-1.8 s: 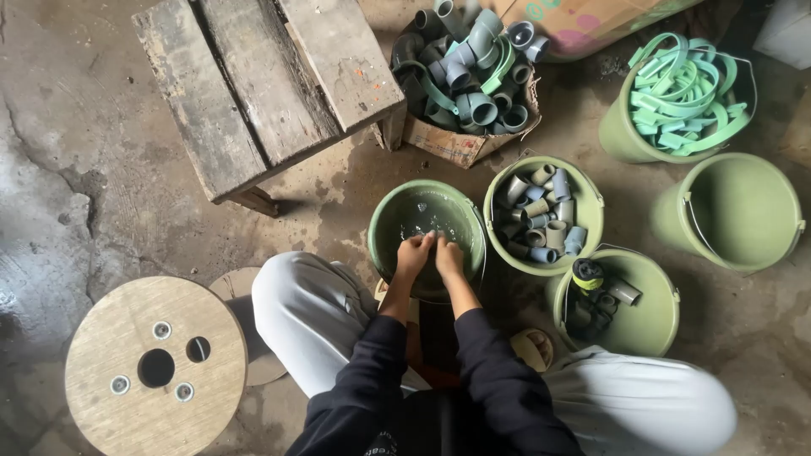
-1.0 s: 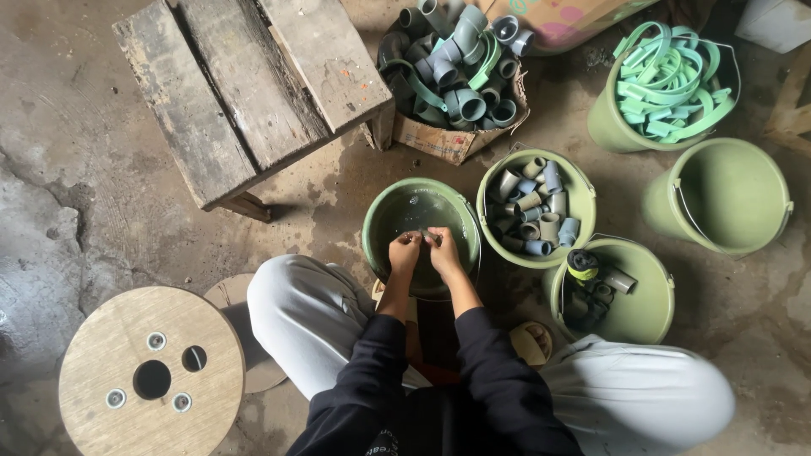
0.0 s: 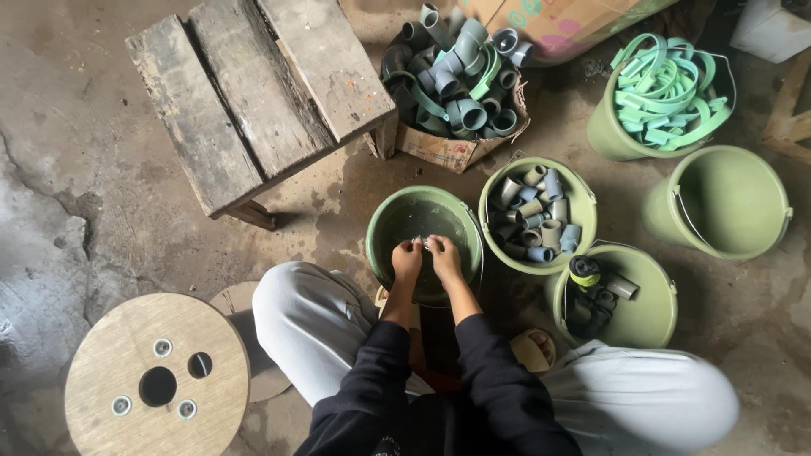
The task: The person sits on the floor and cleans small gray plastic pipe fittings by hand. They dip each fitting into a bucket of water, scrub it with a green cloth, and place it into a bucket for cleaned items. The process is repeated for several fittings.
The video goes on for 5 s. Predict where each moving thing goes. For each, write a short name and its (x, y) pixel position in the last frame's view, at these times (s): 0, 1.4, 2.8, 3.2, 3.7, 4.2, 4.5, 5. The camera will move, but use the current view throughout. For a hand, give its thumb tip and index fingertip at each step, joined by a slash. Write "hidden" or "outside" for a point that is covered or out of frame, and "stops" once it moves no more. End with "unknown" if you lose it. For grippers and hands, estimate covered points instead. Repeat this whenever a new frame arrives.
small gray pipe fitting: (428, 243) (434, 236) (432, 234) (430, 235) (432, 217) (431, 225) (451, 215) (445, 239)
left hand: (419, 238)/(418, 244) (421, 230)/(421, 238) (423, 234)/(420, 224) (423, 240)/(424, 237) (422, 217)/(425, 208) (430, 231)/(429, 215) (438, 227)/(445, 200) (456, 243)/(443, 219)
right hand: (428, 238)/(430, 235) (426, 241)/(432, 224) (436, 243)/(441, 219) (425, 231)/(434, 221) (424, 225)/(438, 209) (439, 209)/(435, 209) (444, 221)/(459, 196) (449, 235)/(446, 216)

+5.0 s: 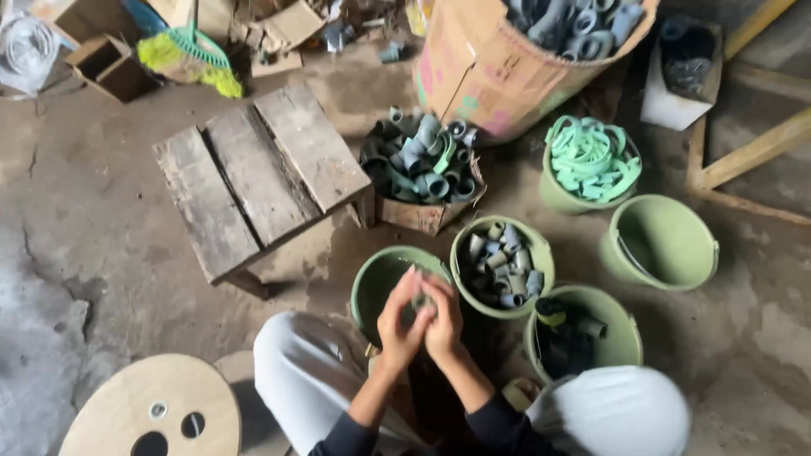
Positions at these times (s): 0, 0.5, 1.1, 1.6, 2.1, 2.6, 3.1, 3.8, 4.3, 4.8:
small gray pipe fitting: (423, 301) (433, 310) (431, 309) (429, 309) (432, 315) (434, 302) (436, 314) (529, 323) (505, 315) (455, 319)
green and black cloth: (550, 313) (550, 313) (550, 313) (550, 313) (550, 313) (550, 313) (550, 313) (558, 318) (579, 333) (481, 350)
left hand: (432, 304)/(419, 283) (438, 308)/(431, 292) (425, 347)/(423, 335) (394, 309)/(388, 290) (380, 306)/(394, 287) (376, 303)/(383, 283) (440, 315)/(431, 296) (530, 317)/(530, 311) (495, 305)/(503, 289) (456, 323)/(453, 308)
right hand: (428, 298)/(423, 282) (433, 304)/(435, 287) (413, 306)/(404, 321) (419, 310)/(437, 294) (420, 316)/(430, 293) (424, 299)/(439, 287) (440, 317)/(443, 301) (549, 332)/(563, 316) (602, 338)/(607, 323) (479, 332)/(487, 321)

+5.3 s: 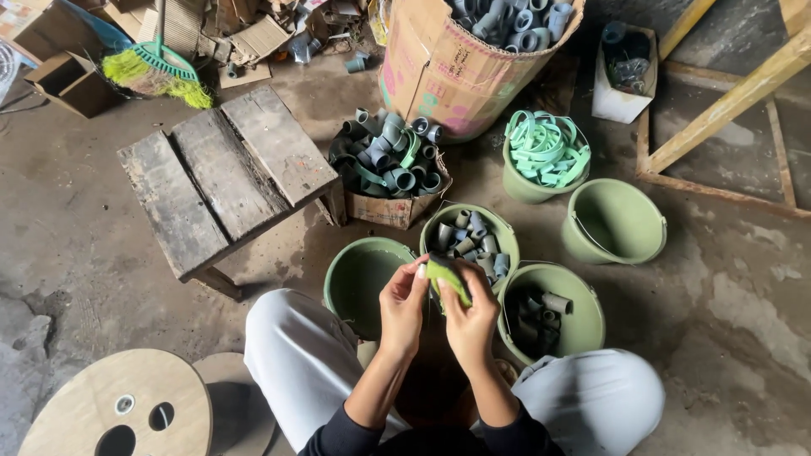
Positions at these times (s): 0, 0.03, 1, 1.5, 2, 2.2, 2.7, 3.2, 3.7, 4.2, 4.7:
small gray pipe fitting: (427, 266) (429, 268) (428, 276) (423, 272) (423, 272) (418, 275) (438, 290) (441, 285) (426, 284) (423, 274) (423, 276)
green and black cloth: (446, 280) (451, 278) (449, 280) (443, 285) (445, 283) (439, 284) (461, 286) (467, 292) (457, 296) (435, 299) (444, 297)
left hand: (427, 271)/(431, 264) (427, 271)/(431, 264) (414, 270)/(417, 257) (426, 270)/(430, 247) (414, 267)/(422, 241) (417, 273)/(420, 252) (434, 278)/(440, 268) (442, 289)/(440, 289) (412, 271)/(417, 271) (408, 277)/(405, 282) (419, 286)/(404, 290)
right hand: (442, 281)/(445, 268) (446, 277)/(449, 264) (445, 283)/(451, 272) (438, 286)/(446, 274) (434, 282)/(446, 273) (428, 284)/(441, 273) (455, 280)/(459, 271) (464, 290)/(471, 280) (443, 302)/(456, 280) (426, 311)/(454, 292) (428, 293)/(450, 258)

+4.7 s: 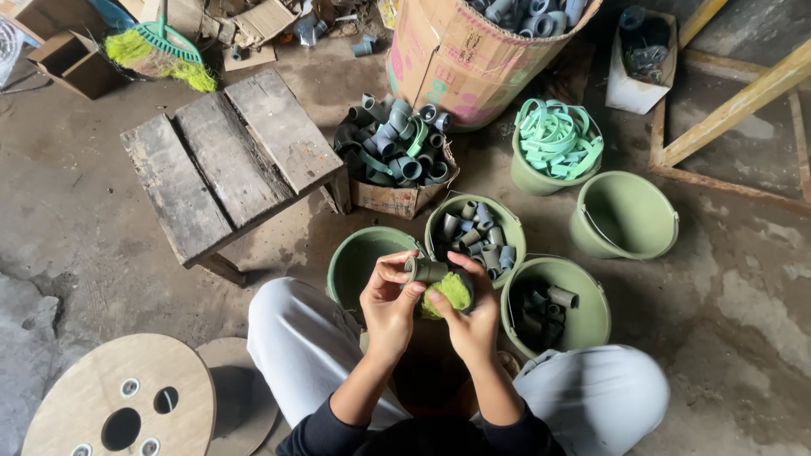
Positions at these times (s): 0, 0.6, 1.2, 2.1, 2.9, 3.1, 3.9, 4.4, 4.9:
small gray pipe fitting: (428, 270) (443, 275) (434, 291) (441, 308) (429, 286) (432, 286) (445, 288) (453, 290) (461, 291)
green and black cloth: (450, 294) (467, 295) (448, 308) (451, 307) (449, 300) (447, 303) (468, 299) (478, 297) (484, 301)
left hand: (424, 281)/(409, 284) (429, 277)/(426, 261) (430, 300)/(434, 283) (446, 316)/(445, 293) (445, 296)/(420, 252) (436, 285)/(431, 269) (435, 293)/(426, 267) (453, 312)/(442, 282) (457, 308)/(451, 285)
right hand: (433, 288)/(456, 252) (441, 290)/(470, 273) (442, 285)/(444, 271) (452, 273)/(441, 270) (428, 304)/(451, 260) (438, 302)/(464, 281) (452, 301)/(481, 273) (472, 288)/(479, 259) (470, 303)/(498, 254)

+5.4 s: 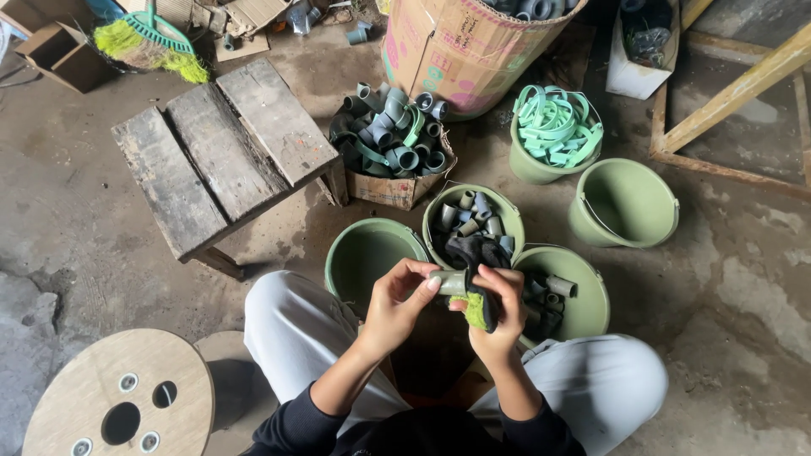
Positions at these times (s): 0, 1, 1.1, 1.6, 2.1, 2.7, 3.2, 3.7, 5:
small gray pipe fitting: (447, 282) (461, 286) (462, 284) (463, 283) (461, 289) (467, 278) (449, 285) (454, 281) (436, 271)
green and black cloth: (475, 299) (489, 298) (489, 298) (485, 293) (477, 294) (462, 294) (457, 290) (470, 298) (449, 294)
left hand: (441, 281)/(440, 270) (428, 273)/(444, 293) (440, 286)/(453, 264) (448, 289)/(439, 254) (454, 283)/(466, 280) (453, 296)/(455, 268) (438, 277)/(445, 274) (444, 294)/(446, 278) (428, 277)/(423, 275)
right hand: (444, 302)/(484, 266) (458, 300)/(489, 279) (463, 297)/(491, 280) (477, 284)/(486, 290) (472, 290)/(481, 300) (467, 284)/(471, 291) (458, 299)/(480, 262) (469, 291)/(468, 301) (449, 291)/(451, 263)

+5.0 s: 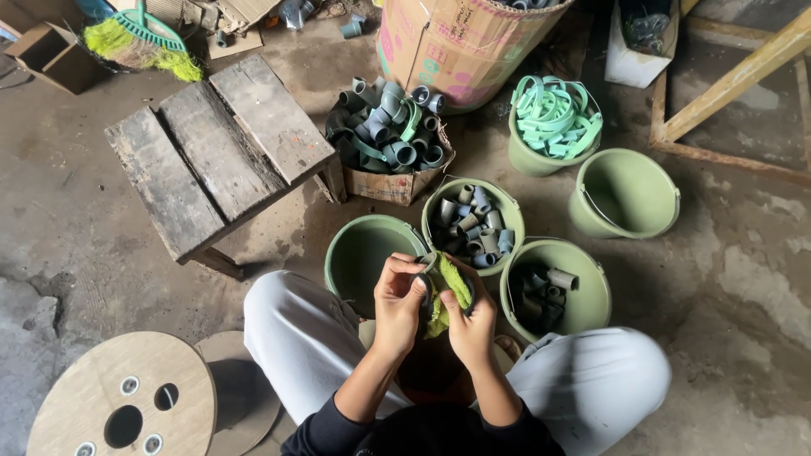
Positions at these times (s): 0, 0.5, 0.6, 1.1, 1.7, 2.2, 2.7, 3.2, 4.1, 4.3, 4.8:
small gray pipe fitting: (433, 269) (437, 271) (436, 267) (443, 274) (432, 278) (429, 269) (427, 279) (437, 285) (466, 257) (500, 255) (542, 259)
green and black cloth: (447, 291) (448, 299) (451, 293) (459, 290) (447, 300) (444, 290) (450, 295) (442, 292) (468, 302) (486, 294) (519, 292)
left hand: (425, 275)/(421, 273) (423, 275)/(423, 273) (426, 276)/(426, 270) (445, 292)/(425, 267) (426, 283)/(408, 260) (429, 283)/(409, 256) (408, 279)/(391, 261) (427, 283)/(411, 260) (454, 265)/(448, 249) (489, 260)/(485, 247) (534, 260)/(531, 249)
right hand: (446, 288)/(449, 260) (452, 284)/(454, 262) (450, 285)/(455, 264) (457, 285)/(465, 266) (440, 298)/(451, 268) (428, 298)/(436, 300) (497, 278)/(461, 256) (457, 296)/(458, 284) (476, 262)/(473, 258) (502, 266)/(495, 265) (533, 285)/(526, 280)

